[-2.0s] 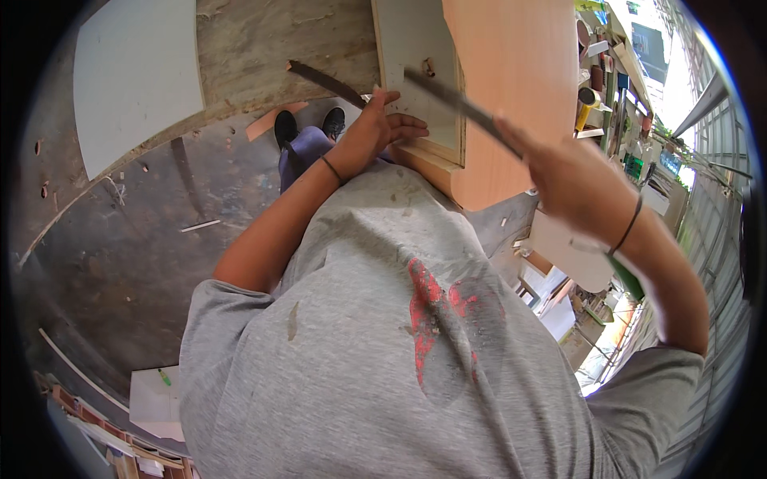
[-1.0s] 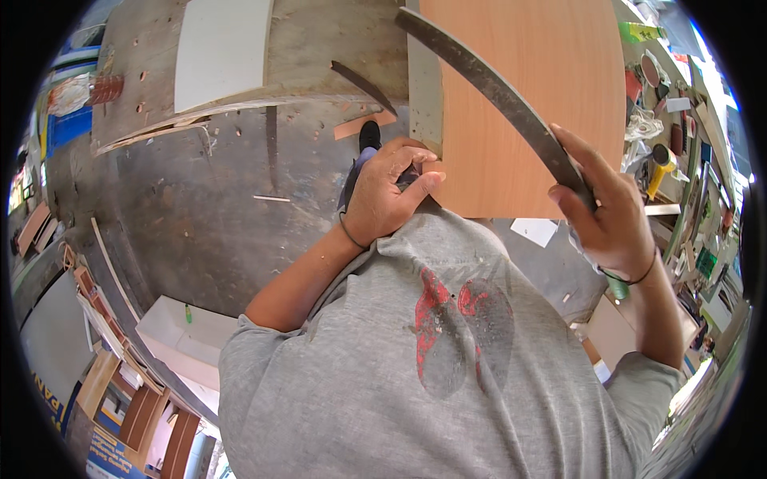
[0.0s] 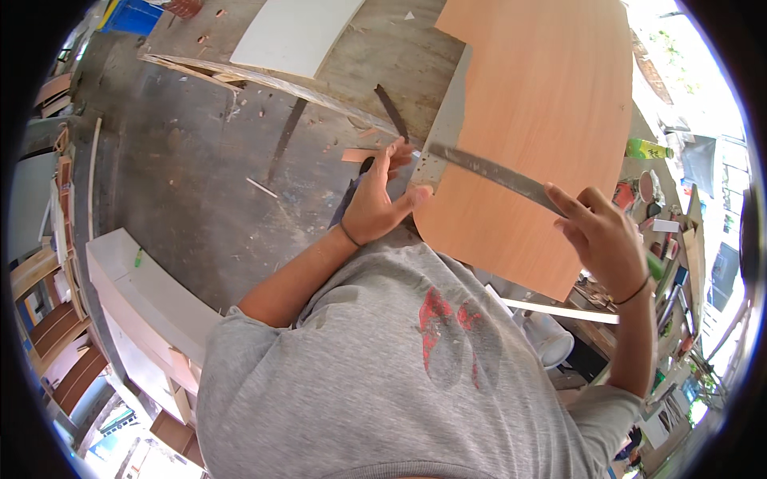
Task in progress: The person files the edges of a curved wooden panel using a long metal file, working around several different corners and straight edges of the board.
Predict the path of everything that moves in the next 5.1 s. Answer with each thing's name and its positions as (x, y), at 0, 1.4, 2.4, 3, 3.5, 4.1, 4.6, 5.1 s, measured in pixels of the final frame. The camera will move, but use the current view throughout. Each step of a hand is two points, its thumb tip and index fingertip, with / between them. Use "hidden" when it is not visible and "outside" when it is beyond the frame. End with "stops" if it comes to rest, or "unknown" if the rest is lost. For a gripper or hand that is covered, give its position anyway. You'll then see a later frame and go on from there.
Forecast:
long metal file with green handle: (542, 195) (523, 114) (586, 287) (540, 308) (517, 315) (524, 340) (525, 344) (553, 309)
large laminated wooden panel: (539, 114) (539, 114) (532, 101) (536, 87) (535, 92) (483, 77) (458, 92) (431, 88)
left hand: (422, 184)/(405, 141) (443, 213)/(413, 137) (486, 221)/(495, 214) outside outside (396, 22)/(433, 30) (343, 51)/(376, 56) (308, 54)/(337, 58)
right hand: (564, 220)/(554, 192) (536, 114)/(534, 115) (573, 282)/(574, 285) (538, 293)/(532, 301) (520, 304)/(512, 309) (521, 334)/(518, 330) (522, 336)/(521, 331) (543, 302)/(537, 302)

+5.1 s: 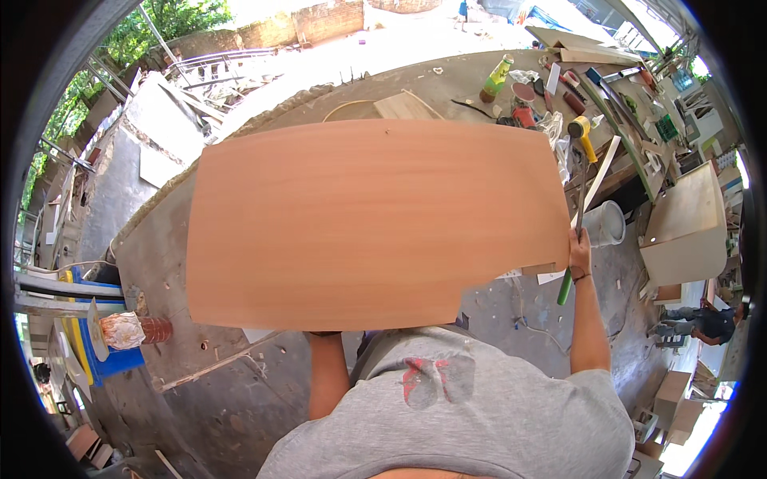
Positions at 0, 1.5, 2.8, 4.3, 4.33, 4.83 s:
long metal file with green handle: (580, 222) (524, 174) (467, 371) (175, 294) (170, 290) (183, 263)
large laminated wooden panel: (378, 222) (348, 208) (322, 239) (172, 281) stops
left hand: (294, 287)/(313, 271) (260, 329)/(271, 313) (194, 300)/(198, 295) (191, 234)/(208, 225) (188, 233)/(206, 221) (190, 218)/(213, 211)
right hand: (571, 228)/(569, 232) (514, 145)/(516, 148) (454, 369)/(460, 366) (181, 309)/(173, 284) (176, 303)/(166, 279) (193, 289)/(187, 263)

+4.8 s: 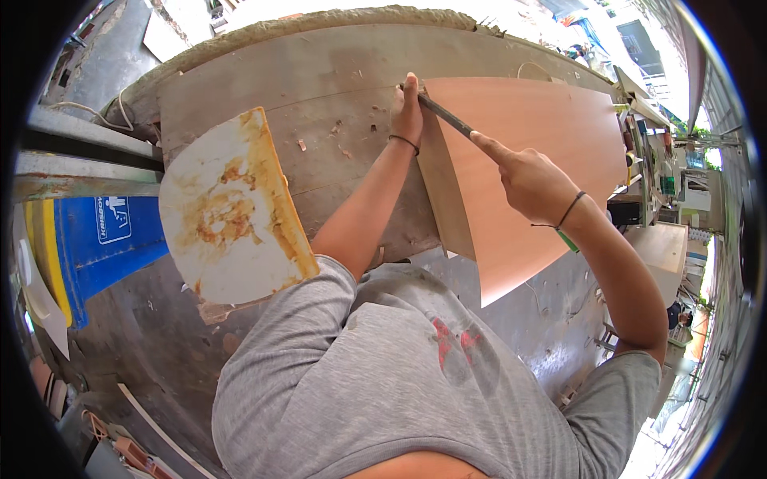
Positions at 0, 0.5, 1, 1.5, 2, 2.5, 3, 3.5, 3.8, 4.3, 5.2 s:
long metal file with green handle: (476, 137) (464, 144) (487, 162) (489, 173) (487, 182) (522, 198) (536, 208) (524, 204) (527, 205) (515, 203) (501, 206)
red wrapped container topped with a stained white board: (237, 210) (237, 210) (237, 210) (237, 210) (237, 210) (252, 209) (218, 148) (204, 113) stops
left hand: (407, 76)/(413, 82) (406, 82)/(408, 84) (408, 84)/(406, 91) (410, 92)/(393, 93) (410, 92)/(407, 92) (281, 264)/(223, 256) (239, 155)/(186, 137) (232, 115)/(175, 119) (378, 127)/(317, 111) (432, 118)/(421, 102) (434, 121)/(419, 103)
right hand: (506, 175)/(480, 138) (492, 177)/(467, 142) (509, 182)/(486, 143) (514, 202)/(498, 180) (507, 198)/(490, 173) (548, 237)/(532, 204) (563, 246)/(548, 213) (557, 244)/(536, 207) (563, 244)/(542, 212) (546, 246)/(530, 216) (521, 227)/(505, 191)

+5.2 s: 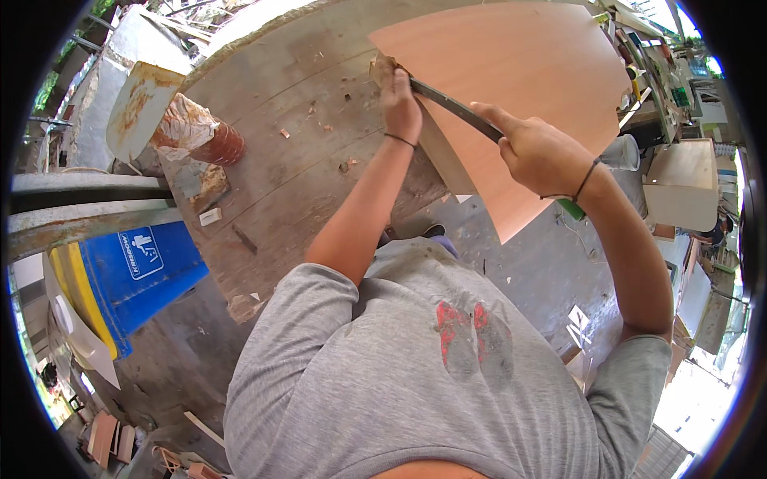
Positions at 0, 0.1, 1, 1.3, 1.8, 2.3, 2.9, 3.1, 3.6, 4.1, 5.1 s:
long metal file with green handle: (484, 127) (483, 129) (474, 161) (501, 163) (488, 183) (500, 192) (498, 198) (509, 159) (473, 132) (478, 138) (481, 113)
left hand: (399, 71)/(385, 62) (413, 76)/(395, 62) (421, 113)/(405, 93) (438, 124)/(417, 96) (444, 148)/(417, 117) (458, 165)/(431, 127) (455, 170)/(428, 128) (442, 130)/(423, 95) (419, 115)/(399, 94) (425, 117)/(397, 97) (420, 113)/(383, 88)
right hand: (511, 143)/(484, 111) (510, 146)/(481, 112) (504, 183)/(485, 152) (529, 195)/(509, 159) (519, 211)/(498, 177) (529, 226)/(509, 191) (532, 241)/(514, 206) (547, 188)/(521, 155) (508, 155)/(482, 132) (513, 161)/(484, 134) (540, 147)/(503, 114)

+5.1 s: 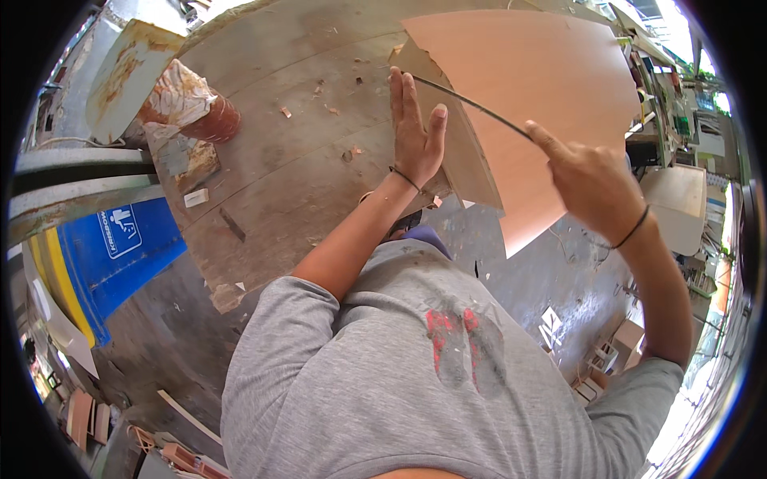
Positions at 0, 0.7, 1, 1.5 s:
long metal file with green handle: (509, 125) (448, 37) (472, 9) (429, 22)
left hand: (444, 111)/(404, 77) (470, 135)/(429, 110) (503, 124)/(444, 95) (492, 118)/(425, 103)
right hand: (563, 170)/(532, 131) (457, 23)/(454, 27) outside (435, 12)/(437, 11)

